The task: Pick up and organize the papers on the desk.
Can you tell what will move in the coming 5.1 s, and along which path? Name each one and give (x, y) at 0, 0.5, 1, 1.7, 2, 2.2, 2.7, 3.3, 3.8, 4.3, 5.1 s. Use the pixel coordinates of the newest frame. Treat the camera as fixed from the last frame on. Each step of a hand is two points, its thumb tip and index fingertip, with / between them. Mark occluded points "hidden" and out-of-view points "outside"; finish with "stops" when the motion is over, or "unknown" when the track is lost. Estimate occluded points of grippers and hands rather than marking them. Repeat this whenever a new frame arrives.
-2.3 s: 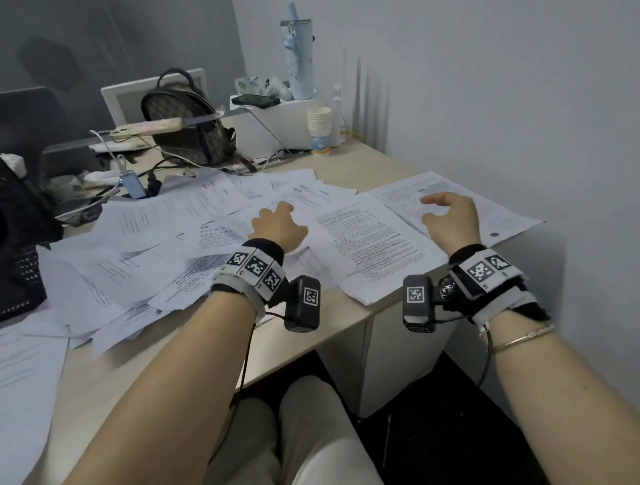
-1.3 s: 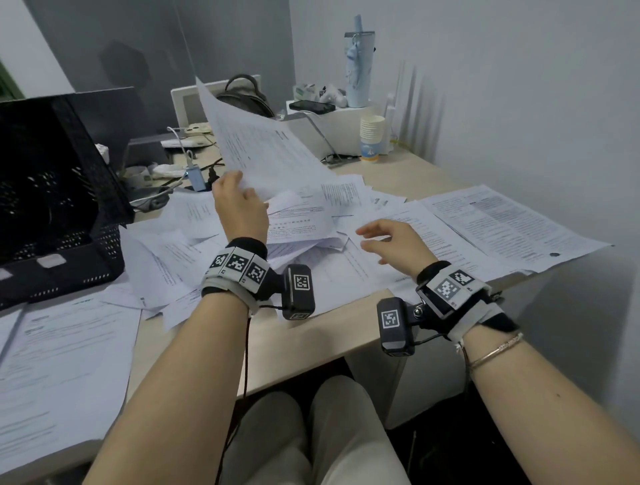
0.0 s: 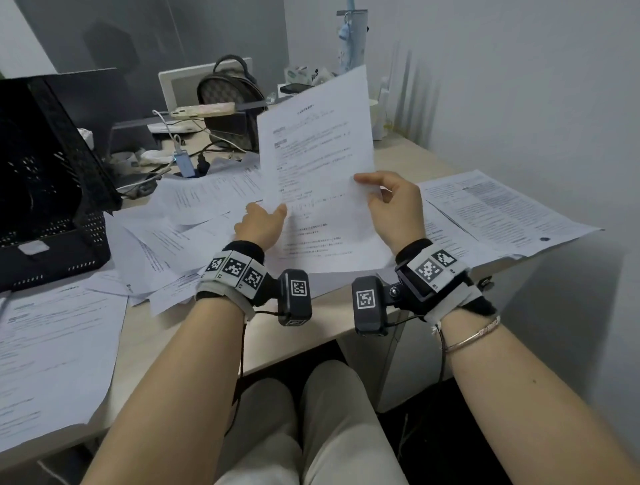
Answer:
printed sheet with title and shaded headings: (320, 175) (332, 190) (256, 186) (97, 217) (25, 237) (1, 271) (19, 351) (28, 357) stops
printed sheet with dense paragraphs: hidden hidden hidden hidden hidden hidden hidden hidden hidden (202, 243) (229, 256)
left hand: (283, 203)/(253, 207) (279, 207)/(275, 194) (200, 223)/(198, 209) (40, 272)/(27, 252) outside outside outside (79, 363)/(43, 335) (99, 333)/(70, 303) (173, 248)/(160, 232) (194, 279)/(210, 270)
right hand: (376, 201)/(354, 178) (394, 217)/(383, 191) (331, 227)/(340, 208) (189, 227)/(190, 227) (139, 250)/(132, 237) (99, 281)/(114, 242) (76, 341)/(87, 324) (132, 325)/(158, 294) (140, 293)/(143, 275) (222, 247)/(229, 252) (226, 281)/(229, 283)

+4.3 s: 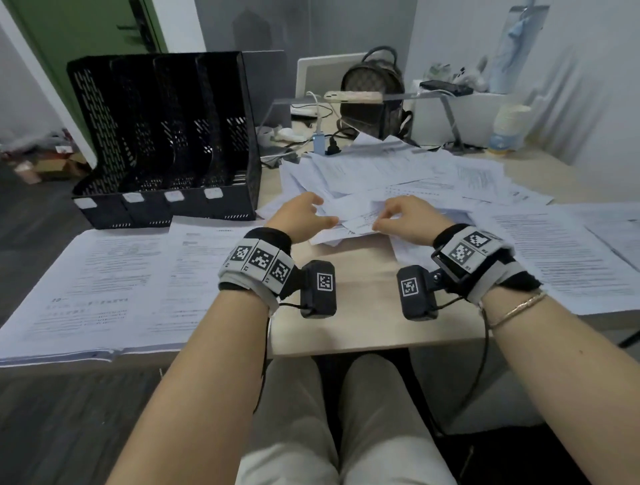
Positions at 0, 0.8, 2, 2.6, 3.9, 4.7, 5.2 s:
printed sheet with dense paragraphs: (358, 218) (405, 233) (368, 146) (358, 188) (525, 136) outside outside
left hand: (337, 217)/(321, 200) (342, 249)/(353, 245) (295, 216)/(304, 180) (314, 230)/(327, 195) (387, 201)/(397, 169) (550, 221)/(529, 194) (535, 273)/(519, 258)
right hand: (375, 226)/(379, 231) (379, 257)/(377, 260) (412, 215)/(403, 206) (414, 231)/(395, 219) (487, 225)/(482, 211) outside outside

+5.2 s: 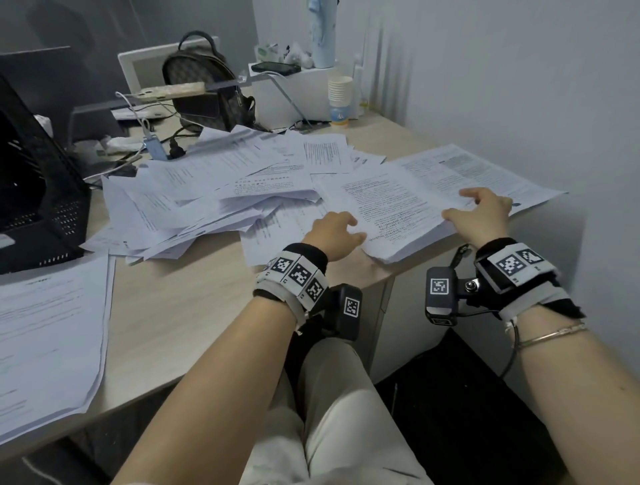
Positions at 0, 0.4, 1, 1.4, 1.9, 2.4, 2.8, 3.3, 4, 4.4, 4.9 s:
printed sheet with title and shaded headings: (282, 230) (282, 230) (266, 222) (255, 158) (189, 105) (229, 198) (160, 147) (225, 110) (205, 138) (177, 169) (85, 183)
left hand: (363, 232)/(353, 221) (254, 245)/(251, 240) (206, 181)/(212, 182) (125, 128)/(133, 138) (121, 135)/(123, 142) (152, 203)/(172, 187) (112, 189)/(127, 156) (165, 164)/(159, 146) (178, 211)/(169, 180) (145, 239)/(147, 201) (54, 286)/(61, 232)
right hand: (448, 210)/(459, 193) (371, 215)/(364, 203) (297, 245)/(295, 236) (301, 158)/(295, 153) (267, 126)/(267, 122) (305, 190)/(281, 168) (261, 212)/(267, 200) (273, 218)/(281, 209) (281, 187)/(287, 190) (282, 205)/(282, 211) (206, 214)/(222, 194)

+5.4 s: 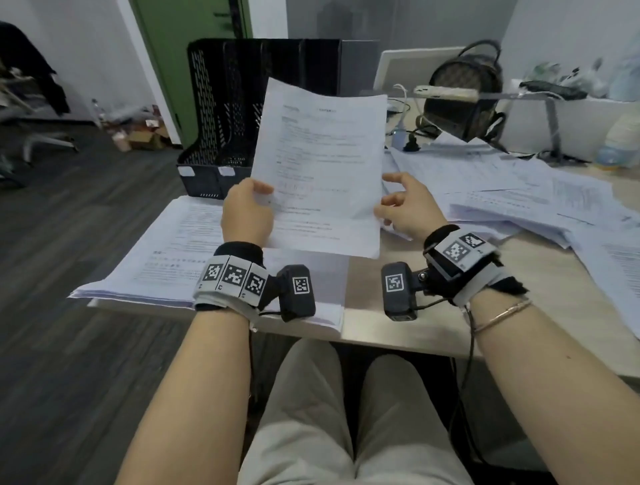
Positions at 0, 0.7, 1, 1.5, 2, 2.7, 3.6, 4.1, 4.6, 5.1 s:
printed sheet with title and shaded headings: (322, 172) (288, 234) (296, 263) (311, 257) stops
printed sheet with diagram and bold text: (510, 203) (510, 203) (510, 203) (510, 203) (510, 203) (447, 218) (446, 217) (504, 171) (468, 136) (486, 169)
left hand: (250, 214)/(268, 190) (216, 235)/(241, 222) (257, 238)/(252, 227) (322, 230)/(312, 223) (402, 195)/(385, 180) (439, 183)/(427, 195) (414, 219)/(428, 219) (449, 202)/(472, 198) (400, 192)/(419, 170) (430, 213)/(449, 194)
right hand: (378, 209)/(384, 179) (337, 228)/(335, 218) (340, 251)/(335, 240) (370, 220)/(368, 213) (452, 214)/(454, 214) (465, 238)/(462, 243) (528, 216)/(518, 215) (567, 173)/(571, 152) (544, 205)/(567, 184) (563, 221)/(558, 199)

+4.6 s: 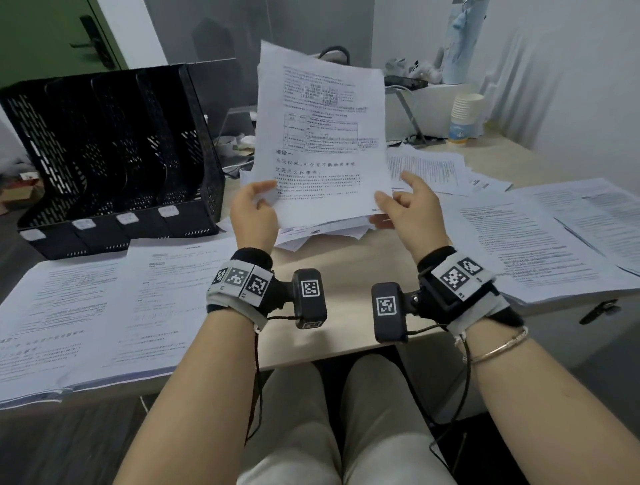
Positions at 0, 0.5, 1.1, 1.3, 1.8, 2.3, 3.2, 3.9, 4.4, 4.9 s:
printed sheet with diagram and bold text: (320, 140) (344, 167) (354, 173) (359, 182) (321, 173) (219, 176) (77, 247) (79, 296) (57, 321) (57, 321)
left hand: (257, 209)/(272, 184) (296, 221)/(311, 199) (320, 232)/(332, 211) (310, 231)/(317, 202) (266, 241)/(281, 201) (151, 259)/(156, 215) outside outside (102, 256)/(106, 247) (224, 219)/(223, 213)
right hand: (377, 194)/(396, 171) (396, 205)/(389, 186) (416, 212)/(411, 199) (418, 219)/(412, 205) (376, 233)/(371, 226) (289, 230)/(283, 214) (115, 274)/(122, 249) (72, 328)/(94, 301) (146, 264)/(154, 250) (274, 231)/(276, 222)

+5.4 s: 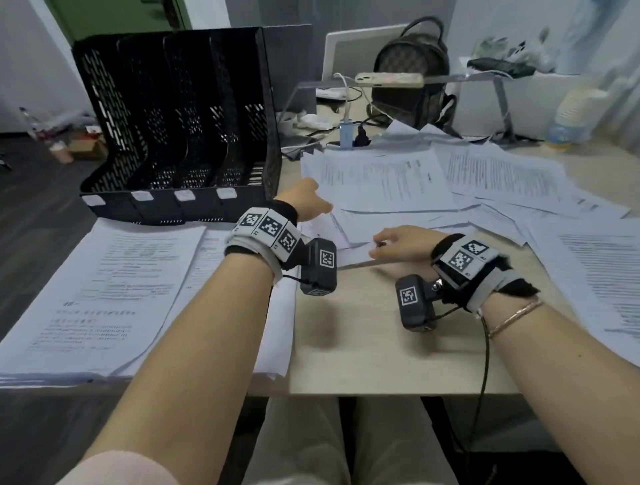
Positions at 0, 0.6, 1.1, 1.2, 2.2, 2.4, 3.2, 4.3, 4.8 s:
printed sheet with title and shaded headings: (382, 180) (382, 180) (367, 198) (370, 204) (398, 142) (422, 141) (437, 192) (405, 212) (293, 179)
left hand: (331, 203)/(316, 183) (318, 204)/(311, 207) (286, 208)/(307, 202) (297, 221)/(316, 221) (321, 212)/(332, 173) (350, 217)/(360, 181) (387, 196)/(358, 190) (367, 224)/(375, 207) (216, 206)/(225, 201)
right hand: (370, 253)/(380, 246) (385, 253)/(384, 245) (381, 249)/(379, 242) (381, 254)/(380, 243) (419, 208)/(425, 182) (452, 203)/(453, 182) (535, 228)/(517, 201) (478, 266)/(465, 243) (363, 275)/(361, 269)

